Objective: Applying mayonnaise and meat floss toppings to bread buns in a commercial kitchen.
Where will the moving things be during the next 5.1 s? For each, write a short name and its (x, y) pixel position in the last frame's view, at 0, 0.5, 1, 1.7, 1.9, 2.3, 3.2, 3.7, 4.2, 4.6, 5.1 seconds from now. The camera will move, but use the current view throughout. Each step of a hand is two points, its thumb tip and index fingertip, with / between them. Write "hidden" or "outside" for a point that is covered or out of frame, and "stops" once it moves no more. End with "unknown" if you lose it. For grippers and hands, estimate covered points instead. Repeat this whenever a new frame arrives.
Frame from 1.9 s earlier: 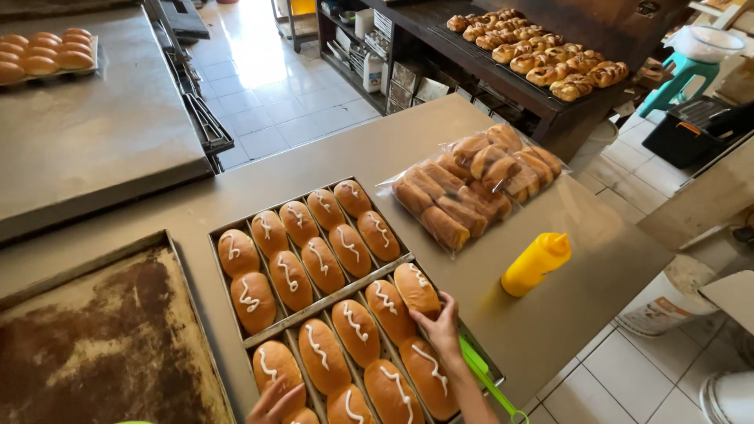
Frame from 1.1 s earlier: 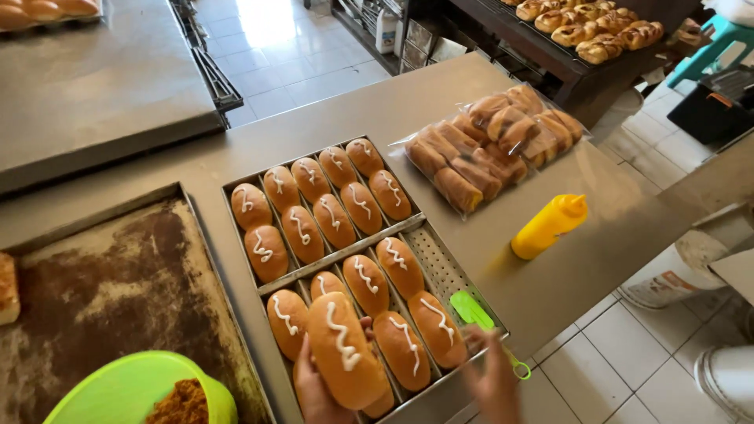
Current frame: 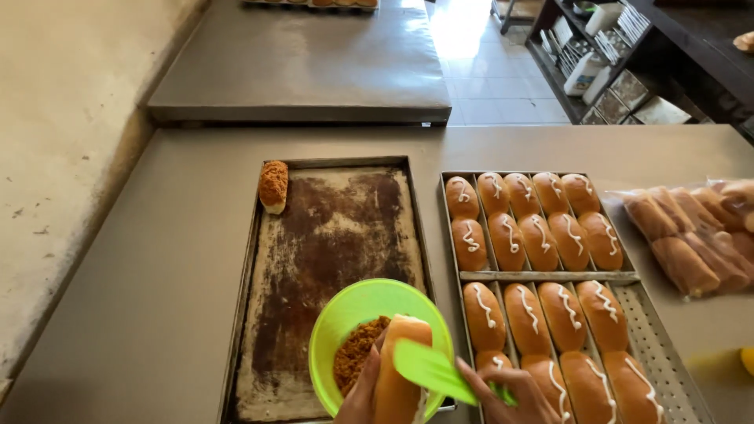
oblong bread bun: (402, 371) (384, 365) (380, 363) (378, 358) (379, 365) (388, 373) (389, 356) (389, 346) (390, 363) (395, 343) (392, 356)
green plastic spatula: (454, 379) (430, 409) (426, 413) (420, 418) (448, 368) (436, 363) (438, 386) (447, 409) (465, 339) (424, 396) (449, 367)
left hand: (375, 354)/(399, 328) (358, 355)/(383, 323) (356, 334)/(397, 337) (355, 333)/(378, 313) (356, 339)/(387, 326) (366, 342)/(399, 328) (373, 325)/(400, 326) (371, 318)/(385, 298) (370, 329)/(401, 333) (374, 316)/(409, 332) (380, 322)/(414, 345)
right hand: (466, 380)/(477, 382) (450, 393)/(449, 389) unknown

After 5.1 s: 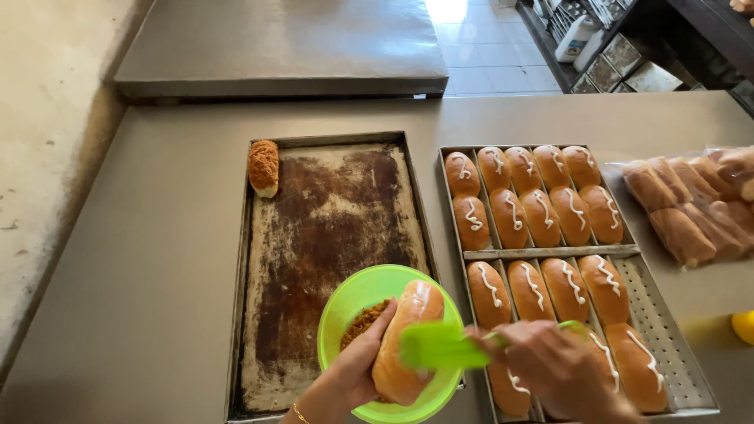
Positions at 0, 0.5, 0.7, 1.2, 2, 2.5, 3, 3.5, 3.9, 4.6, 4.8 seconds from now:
oblong bread bun: (406, 339) (406, 347) (414, 340) (409, 360) (396, 364) (405, 368) (406, 362) (400, 320) (379, 316) (346, 310) (315, 318)
green plastic spatula: (462, 345) (491, 328) (440, 384) (483, 357) (497, 330) (530, 304) (527, 314) (463, 338) (441, 386) (674, 373) (664, 382)
left hand: (392, 305)/(427, 326) (394, 305)/(430, 326) (402, 307)/(435, 330) (405, 325)/(441, 327) (387, 330)/(417, 329) (397, 323)/(423, 331) (386, 308)/(421, 339) (387, 303)/(421, 306) unknown
right hand: (504, 343)/(474, 333) (544, 325)/(502, 312) (481, 367)/(456, 368) (504, 349)/(500, 350) (528, 340)/(511, 322) (571, 324)/(534, 297) (556, 330)/(539, 317) (479, 338)/(493, 343) (476, 382)/(483, 380) (695, 389)/(708, 384) (595, 362)/(586, 331)

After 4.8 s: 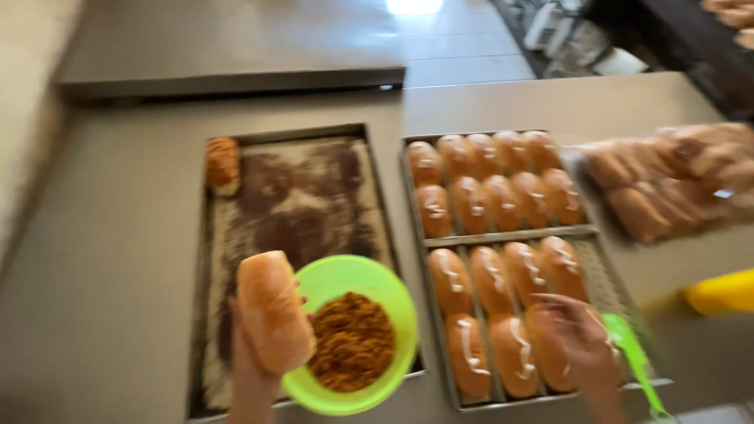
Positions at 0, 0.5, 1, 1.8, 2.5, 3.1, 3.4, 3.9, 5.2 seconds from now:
oblong bread bun: (275, 312) (275, 316) (340, 340) (351, 345) (348, 344) (353, 348) (351, 352) (355, 354) (341, 333)
left hand: (236, 306)/(285, 286) (225, 322)/(278, 288) (300, 319)/(329, 304) (321, 317)/(348, 302) (317, 316)/(348, 301) (322, 319)/(355, 308) (322, 319)/(353, 307) (326, 319)/(354, 308) (311, 304)/(344, 298)
right hand: (554, 338)/(545, 308) (351, 380)/(335, 358) (352, 335)/(340, 313) (345, 326)/(339, 311) (343, 338)/(339, 329) (343, 310)/(333, 303) (330, 322)/(330, 315) (327, 338)/(335, 273) (343, 321)/(368, 268)

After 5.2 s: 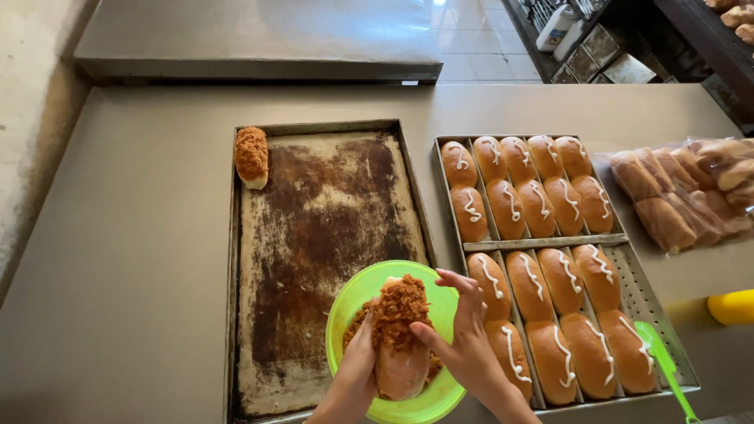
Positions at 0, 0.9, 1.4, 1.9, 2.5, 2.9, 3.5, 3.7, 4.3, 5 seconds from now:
oblong bread bun: (402, 338) (408, 344) (405, 335) (413, 347) (394, 336) (390, 324) (411, 333) (408, 330) (401, 326) (397, 322)
left hand: (372, 307)/(399, 301) (384, 312)/(396, 298) (385, 308)/(403, 288) (391, 314)/(400, 299) (365, 310)/(390, 302) (359, 316)/(367, 302) (382, 309)/(410, 303) (378, 311)/(406, 301) (372, 312)/(398, 303) (365, 306)/(396, 301)
right hand: (411, 326)/(438, 273) (411, 298)/(429, 246) (385, 334)/(409, 277) (398, 303)/(416, 234) (421, 379)/(415, 367) (412, 328)/(398, 343) (427, 343)/(418, 324) (434, 351)/(419, 321) (410, 344)/(408, 324) (418, 355)/(413, 346)

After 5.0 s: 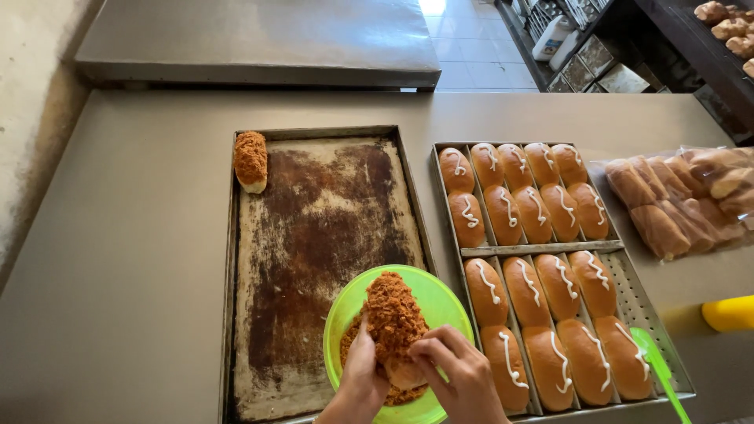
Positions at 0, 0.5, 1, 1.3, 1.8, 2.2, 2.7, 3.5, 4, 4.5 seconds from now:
right hand: (418, 362)/(413, 352) (420, 340)/(415, 331) (410, 328)/(438, 283) (392, 346)/(420, 287) (393, 351)/(427, 289) (398, 347)/(436, 283) (416, 341)/(397, 317) (424, 341)/(416, 329) (424, 352)/(426, 329) (425, 322)/(453, 277)

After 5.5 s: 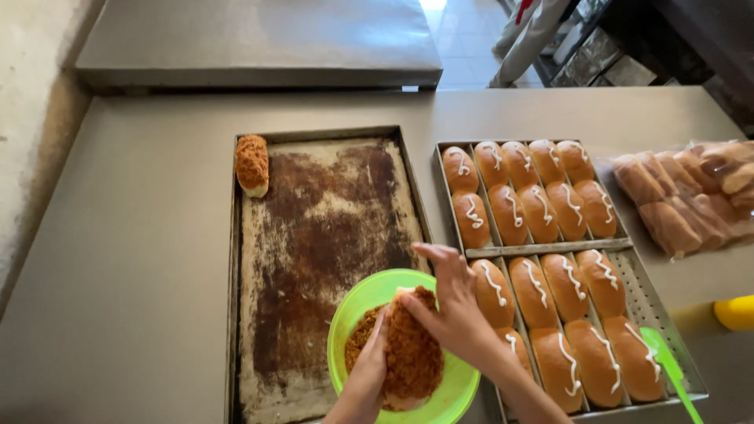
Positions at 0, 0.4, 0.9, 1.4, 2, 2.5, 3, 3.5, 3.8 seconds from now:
oblong bread bun: (412, 347) (395, 342) (397, 340) (407, 342) stops
left hand: (384, 321)/(395, 306) (364, 320)/(387, 314) (368, 320)/(393, 317) (380, 326)/(407, 323) (381, 326)/(407, 322) (380, 325)/(405, 319) (385, 326)/(410, 320) stops
right hand: (407, 296)/(421, 246) (441, 374)/(433, 373) (450, 398)/(442, 391) (445, 388)/(426, 356) (426, 378)/(424, 366) (436, 378)/(430, 360) (413, 372)/(438, 314) (424, 363)/(454, 302) (427, 375)/(456, 308)

